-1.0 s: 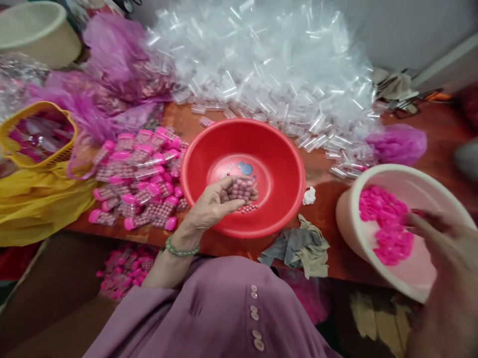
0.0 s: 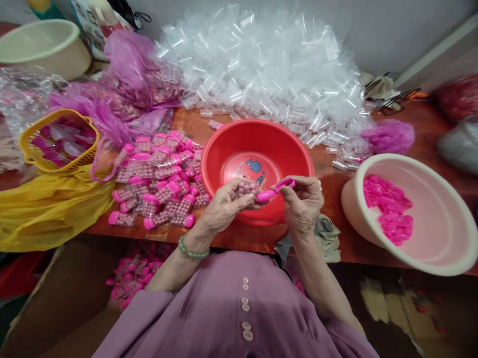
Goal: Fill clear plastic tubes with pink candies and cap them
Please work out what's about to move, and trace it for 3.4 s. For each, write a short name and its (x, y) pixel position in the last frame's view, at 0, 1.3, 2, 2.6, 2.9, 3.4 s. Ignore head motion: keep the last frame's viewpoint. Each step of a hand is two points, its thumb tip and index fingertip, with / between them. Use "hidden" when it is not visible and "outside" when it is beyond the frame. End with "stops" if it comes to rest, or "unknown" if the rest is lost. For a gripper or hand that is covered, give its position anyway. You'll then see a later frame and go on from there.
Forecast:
clear plastic candy tube: (249, 188) (237, 192) (235, 191) (233, 185) stops
pink plastic cap: (273, 191) (254, 193) (262, 177) (255, 168) (237, 171) (240, 177)
left hand: (260, 196)/(256, 187) (251, 196)/(247, 193) (238, 189)/(248, 187) (230, 176)/(247, 183) (239, 190)/(247, 189) (244, 186)/(246, 194)
right hand: (279, 187)/(290, 182) (245, 202)/(252, 189) (265, 174)/(256, 167) (254, 169)/(253, 160) (238, 170)/(238, 165) (243, 178)/(241, 176)

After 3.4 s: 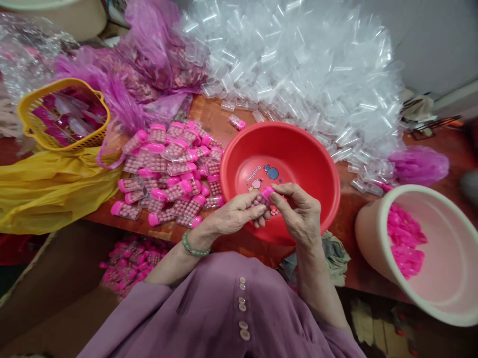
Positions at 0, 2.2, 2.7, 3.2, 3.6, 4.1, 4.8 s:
pink plastic cap: (267, 193) (211, 171) hidden hidden hidden hidden hidden
red plastic basin: (280, 183) (280, 183) (280, 183) (280, 183) (278, 177) (293, 178) (311, 182)
clear plastic candy tube: hidden hidden hidden hidden (303, 181) (296, 197) (288, 214)
left hand: (274, 207)/(269, 212) (228, 171)/(230, 189) unknown
right hand: (271, 195)/(268, 191) (259, 201)/(261, 174) (342, 157)/(340, 158) unknown

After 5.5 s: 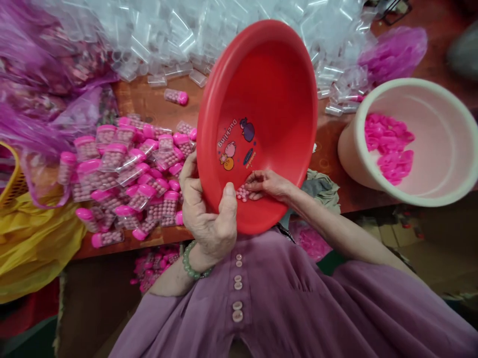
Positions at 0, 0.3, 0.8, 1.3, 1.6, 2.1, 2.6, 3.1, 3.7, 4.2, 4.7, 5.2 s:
red plastic basin: (258, 127) (254, 123) (246, 129) (248, 147) stops
clear plastic candy tube: (247, 189) (239, 194) (226, 186) (236, 161) (235, 165) (225, 161) (217, 151) (207, 151) (193, 145) (201, 137) (211, 142) (209, 151)
bunch of small pink candies: (242, 193) (237, 199) (229, 190) (239, 167) (238, 169) (231, 165) (226, 155) (217, 155) (201, 147) (210, 142) (219, 145) (217, 155)
left hand: (230, 186)/(221, 183) (224, 184)/(215, 174) (198, 172)/(193, 169) (216, 169)/(188, 136) (238, 173)/(243, 155) (234, 167)/(234, 160) (223, 161)/(223, 154) (217, 158)/(219, 152) (208, 153)/(207, 147) (209, 156)/(213, 118) (203, 126)/(223, 123) (202, 121)/(222, 140)
right hand: (242, 188)/(247, 184) (236, 193)/(236, 190) (226, 181)/(221, 182) (238, 157)/(236, 155) (239, 159)/(232, 158) (235, 168)/(222, 150) (219, 170)/(207, 129) (220, 168)/(209, 123) (247, 168)/(245, 169) (365, 137)/(374, 140) unknown

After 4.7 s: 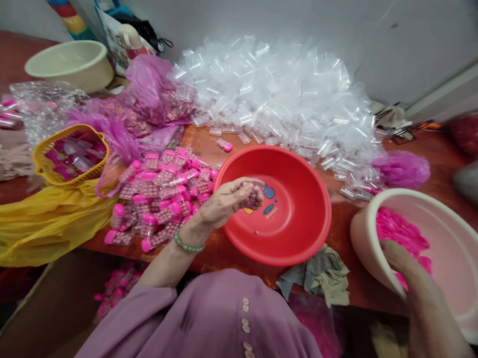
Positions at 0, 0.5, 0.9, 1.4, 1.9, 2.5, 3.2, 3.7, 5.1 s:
clear plastic candy tube: (252, 196) (249, 202) (247, 199) (241, 192) (238, 191) (248, 197) (243, 210) (237, 210) (236, 206)
pink plastic cap: hidden (394, 218) (293, 206) (258, 200) (260, 202) (277, 206) (257, 194) (244, 197) (250, 196)
bunch of small pink candies: (252, 196) (249, 202) (247, 199) (241, 192) (237, 191) (246, 197) (242, 212) (237, 211) (235, 207)
left hand: (253, 186)/(263, 185) (254, 184)/(259, 197) (244, 178)/(258, 195) (259, 202)/(255, 188) (258, 196)/(250, 195) (254, 208)/(260, 195) (239, 213)/(259, 208) (239, 221)/(253, 213) (233, 213)/(247, 205)

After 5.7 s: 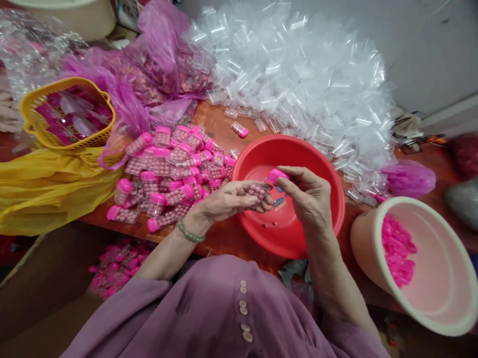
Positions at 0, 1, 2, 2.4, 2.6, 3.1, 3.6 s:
clear plastic candy tube: (260, 191) (275, 179) (272, 184) (270, 185) stops
pink plastic cap: (277, 177) (296, 171) (279, 168) (279, 170) (277, 170) (274, 176) (272, 174)
bunch of small pink candies: (258, 192) (272, 179) (271, 185) (270, 186) stops
left hand: (260, 200)/(275, 190) (276, 188)/(286, 176) (273, 177)/(276, 185) (271, 180)/(278, 183) (270, 181)/(277, 187) (271, 183)/(279, 191) (270, 178)/(280, 186)
right hand: (279, 178)/(280, 167) (294, 172)/(295, 163) (277, 167)/(277, 165) (278, 170)/(279, 167) (277, 170)/(278, 167) (274, 177)/(275, 176) (257, 195)/(272, 169)

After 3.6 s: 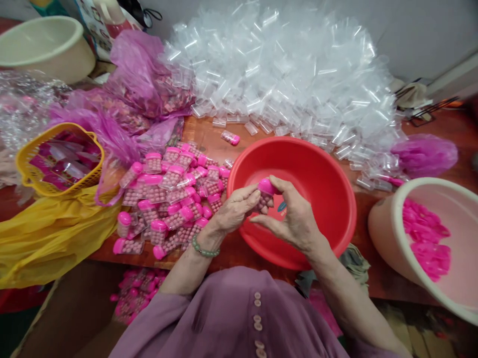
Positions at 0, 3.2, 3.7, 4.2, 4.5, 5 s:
clear plastic candy tube: (264, 200) (278, 205) (270, 219) (282, 218) (279, 214) (279, 203)
pink plastic cap: (266, 186) (285, 190) (273, 207) (289, 209) (285, 207) (284, 195)
bunch of small pink candies: (264, 202) (276, 208) (269, 221) hidden hidden hidden
right hand: (254, 211)/(265, 181) (263, 215)/(289, 178) (261, 230)/(271, 199) (281, 212)/(276, 207) (279, 209)/(276, 209) (278, 200)/(275, 199)

